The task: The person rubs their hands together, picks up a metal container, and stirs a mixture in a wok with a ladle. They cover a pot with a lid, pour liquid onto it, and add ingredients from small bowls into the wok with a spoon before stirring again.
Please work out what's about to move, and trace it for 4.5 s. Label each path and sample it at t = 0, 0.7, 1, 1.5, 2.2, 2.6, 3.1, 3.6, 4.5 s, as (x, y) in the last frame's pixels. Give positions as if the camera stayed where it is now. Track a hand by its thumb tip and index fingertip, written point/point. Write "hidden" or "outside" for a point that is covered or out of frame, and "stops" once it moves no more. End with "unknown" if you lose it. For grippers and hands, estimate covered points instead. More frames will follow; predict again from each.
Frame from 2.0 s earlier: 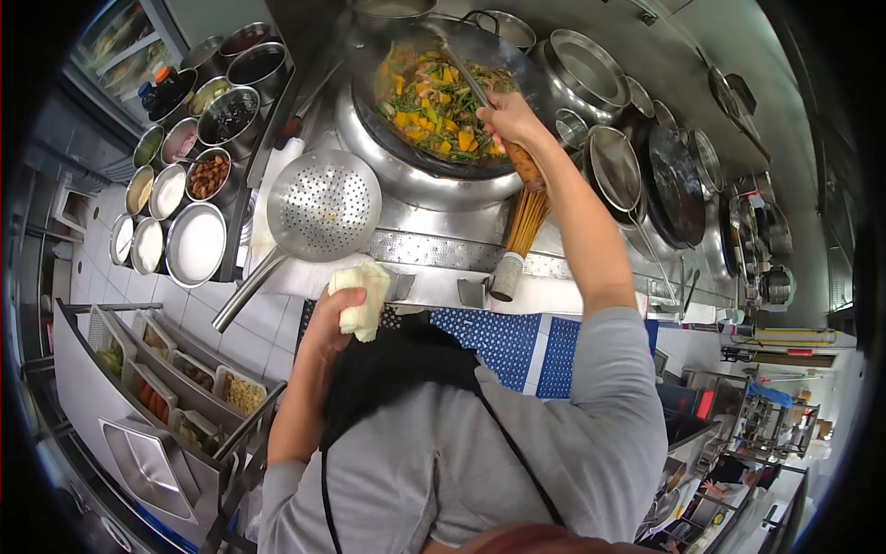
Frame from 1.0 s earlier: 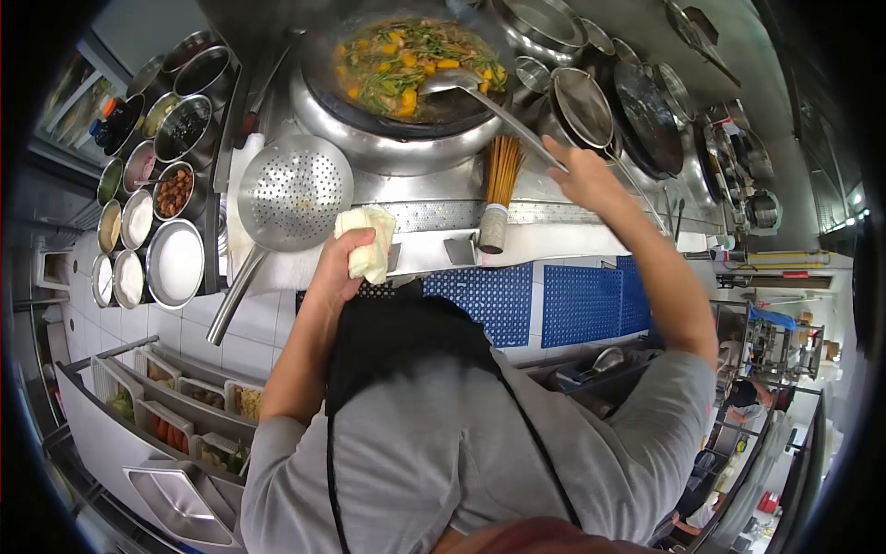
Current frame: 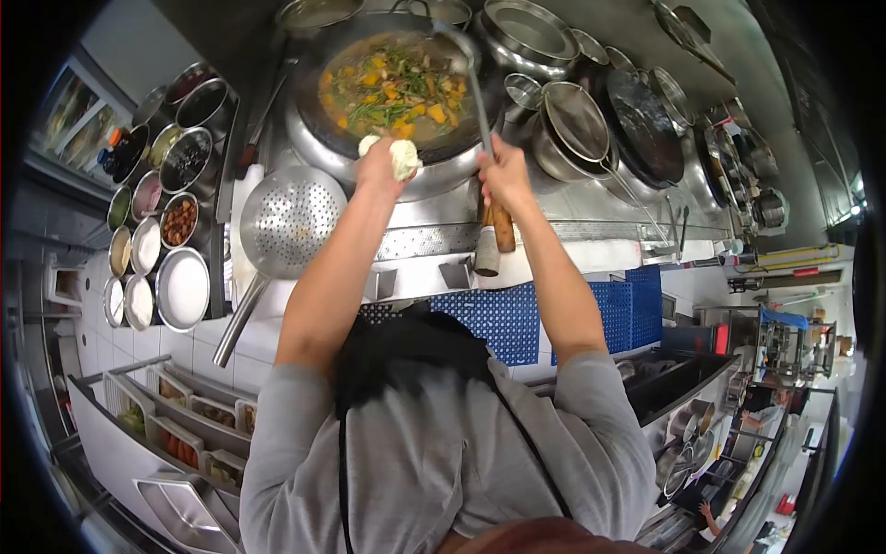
long metal ladle with wooden handle: (483, 125) (425, 98) (437, 124) (476, 139) (467, 162) stops
pale yellow folded cloth: (396, 157) (396, 151) (385, 155) (395, 156) (387, 163) (279, 308) (274, 404) (285, 430) (266, 411)
small metal spoon: hidden hidden hidden hidden hidden hidden hidden (153, 204) (198, 199)
left hand: (389, 137)/(396, 138) (390, 135)/(392, 138) (382, 138)/(382, 143) (391, 138)/(392, 141) (385, 136)/(394, 150) (269, 293)/(280, 285) (269, 394)/(275, 387) (282, 417)/(287, 421) (264, 399)/(267, 405)
right hand: (480, 156)/(490, 139) (430, 115)/(428, 103) (493, 165)/(474, 130) (488, 176)/(493, 149) (451, 314)/(454, 301) (466, 289)/(465, 274) (275, 295)/(271, 288) (148, 214)/(155, 211) (213, 167)/(214, 173)

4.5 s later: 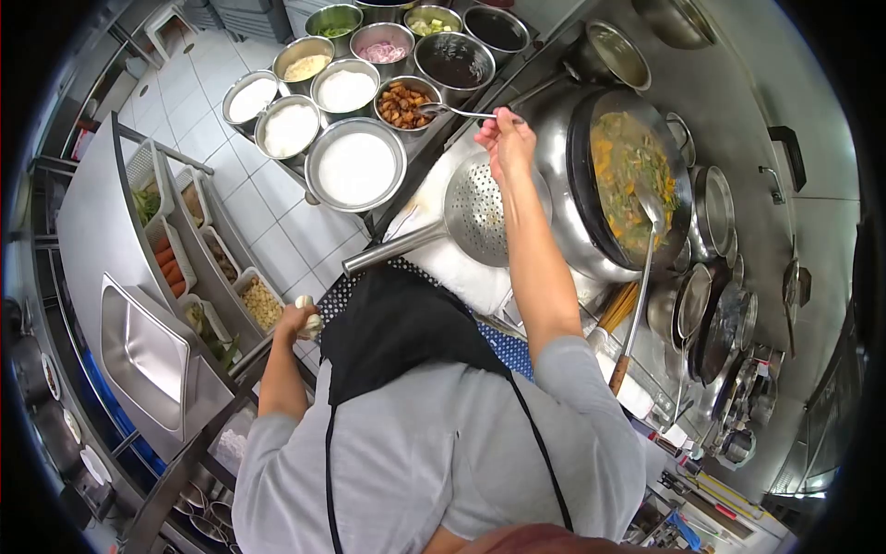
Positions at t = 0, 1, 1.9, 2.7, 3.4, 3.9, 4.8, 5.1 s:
pale yellow folded cloth: (309, 319) (303, 304) (363, 380) (369, 347) (373, 371) (375, 390) (355, 381) (346, 350)
small metal spoon: (458, 112) (526, 132) (715, 230) (723, 282) (652, 166) (637, 158) (655, 174) (646, 183)
left hand: (318, 308)/(312, 314) (313, 288)/(312, 294) (375, 366)/(367, 364) (379, 335)/(373, 339) (381, 361)/(375, 363) (382, 377)/(377, 380) (362, 370)/(358, 371) (356, 341)/(349, 341)
right hand: (502, 109)/(495, 112) (564, 130)/(559, 136) (714, 240)/(714, 240) (736, 281)/(732, 284) (671, 164)/(665, 161) (663, 162)/(656, 161) (679, 180)/(673, 179) (674, 206)/(666, 201)

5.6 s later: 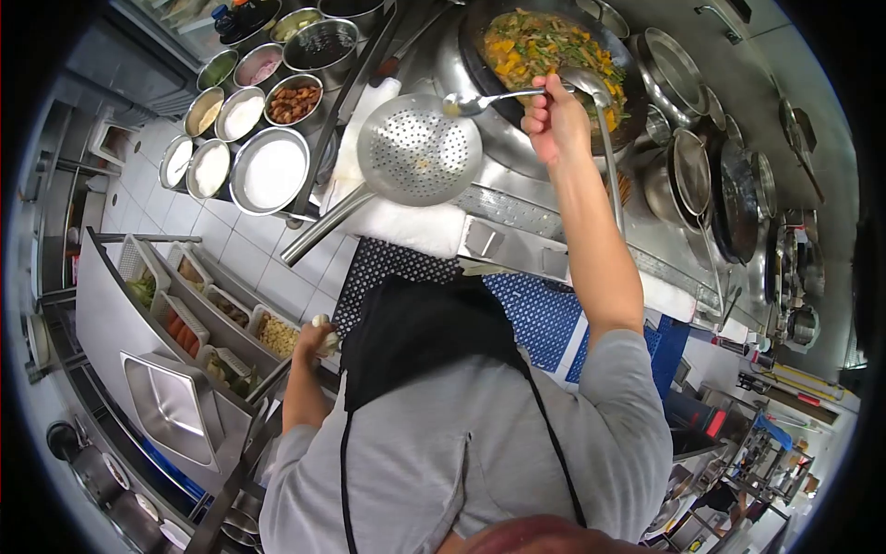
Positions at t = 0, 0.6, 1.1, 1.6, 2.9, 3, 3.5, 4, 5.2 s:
pale yellow folded cloth: (325, 335) (311, 335) (310, 333) (306, 342) (326, 346) (331, 348) (346, 377) (344, 336) (321, 363)
small metal spoon: (494, 98) (412, 299) (497, 155) (424, 122) (684, 73) (691, 87) (687, 67) hidden (297, 79)
left hand: (332, 328)/(328, 332) (317, 327)/(313, 331) (315, 324)/(312, 330) (309, 334)/(305, 337) (333, 336)/(329, 333) (337, 338)/(334, 335) (348, 359)/(338, 365) (355, 326)/(344, 328) (322, 355)/(320, 357)
right hand: (551, 76)/(536, 83) (525, 37)/(469, 86) (584, 62)/(549, 74) (468, 99)/(455, 107) (696, 69)/(691, 74) (703, 90)/(702, 93) (692, 78)/(696, 86) (691, 96)/(697, 100) (327, 73)/(325, 75)

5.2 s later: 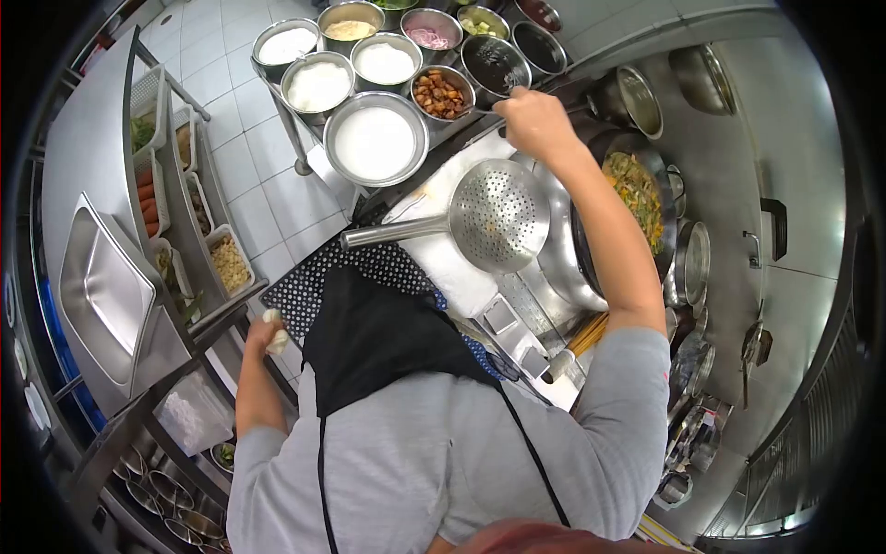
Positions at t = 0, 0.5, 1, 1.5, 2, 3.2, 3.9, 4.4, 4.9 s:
pale yellow folded cloth: (277, 331) (272, 312) (270, 324) (283, 361) (270, 339) (244, 310) (288, 300) (309, 342) (317, 313)
small metal spoon: (487, 94) (468, 68) (484, 99) hidden hidden (315, 30) (714, 204) (713, 231) (715, 255)
left hand: (282, 325)/(277, 324) (278, 307)/(275, 307) (276, 318)/(273, 316) (289, 350)/(287, 350) (277, 334)/(272, 336) (250, 305)/(249, 305) (298, 294)/(294, 294) (321, 336)/(316, 336) (325, 305)/(323, 305)
right hand: (516, 118)/(511, 115) (480, 93)/(478, 87) (514, 122)/(510, 113) (482, 104)/(480, 99) (380, 74)/(378, 58) (360, 24)/(356, 26) (724, 224)/(722, 224) (720, 234)/(721, 231) (716, 254)/(715, 251)

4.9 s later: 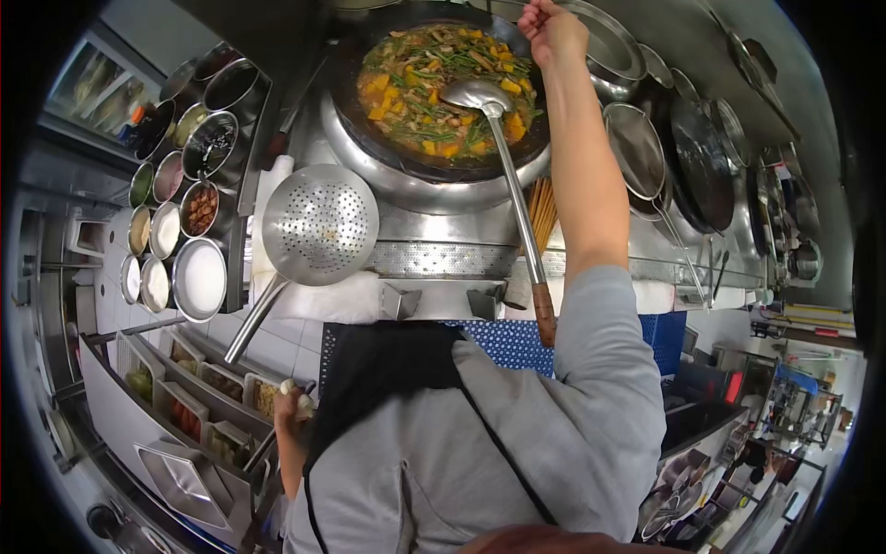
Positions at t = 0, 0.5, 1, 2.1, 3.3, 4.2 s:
long metal ladle with wooden handle: (516, 194) (516, 194) (516, 194) (516, 194) (516, 194) (525, 139)
pale yellow folded cloth: (299, 399) (303, 410) (286, 400) (276, 401) (280, 412) (417, 217)
small metal spoon: (521, 4) (549, 20) (491, 41) (186, 123) (126, 279) (126, 279)
left hand: (298, 390)/(301, 390) (307, 399)/(304, 398) (288, 390)/(290, 391) (277, 399)/(272, 397) (281, 406)/(284, 402) (387, 175)/(420, 188)
right hand: (542, 2)/(534, 1) (591, 25)/(585, 24) (544, 34)/(537, 36) (161, 111)/(181, 101) (192, 227)/(191, 215) (518, 163)/(526, 150)

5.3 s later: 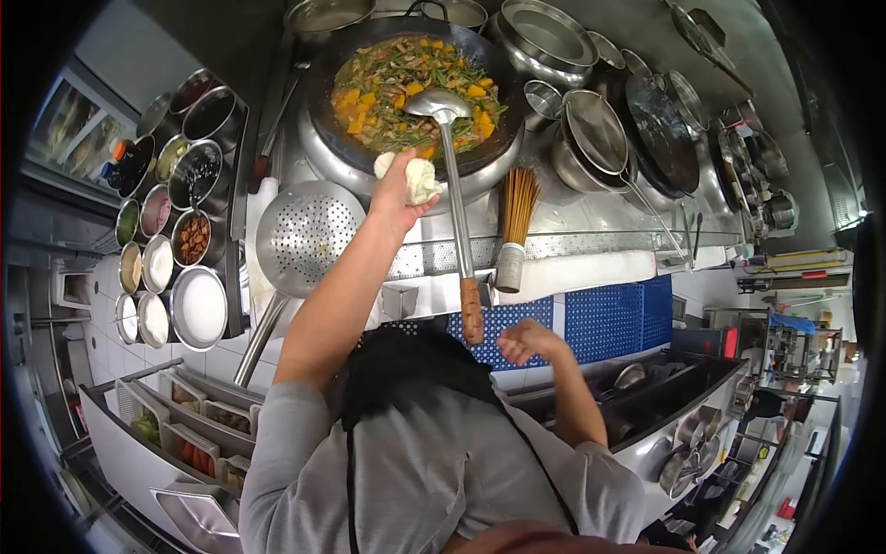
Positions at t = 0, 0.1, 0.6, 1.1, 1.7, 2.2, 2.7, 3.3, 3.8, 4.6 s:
long metal ladle with wooden handle: (455, 201) (455, 201) (455, 201) (455, 201) (496, 97) (500, 144) (503, 209) (527, 152) (500, 140) (503, 188)
pale yellow folded cloth: (414, 177) (412, 178) (410, 178) (413, 176) (413, 175) (413, 175) (418, 190) (417, 199) (409, 179) (408, 169)
left hand: (412, 153)/(418, 161) (413, 155)/(416, 161) (409, 157)/(413, 163) (409, 156)/(414, 161) (409, 158)/(415, 163) (410, 155)/(413, 161) (414, 172)/(416, 173) (414, 180)/(417, 180) (408, 163)/(407, 166) (401, 146)/(405, 151)
right hand: (504, 334)/(501, 343) (493, 302)/(486, 310) (492, 268)/(481, 271) (493, 271)/(495, 264) (494, 109)/(493, 100) (518, 176)/(512, 135) (529, 254)/(521, 211) (520, 173)/(534, 142) (493, 178)/(511, 143) (526, 241)/(520, 194)

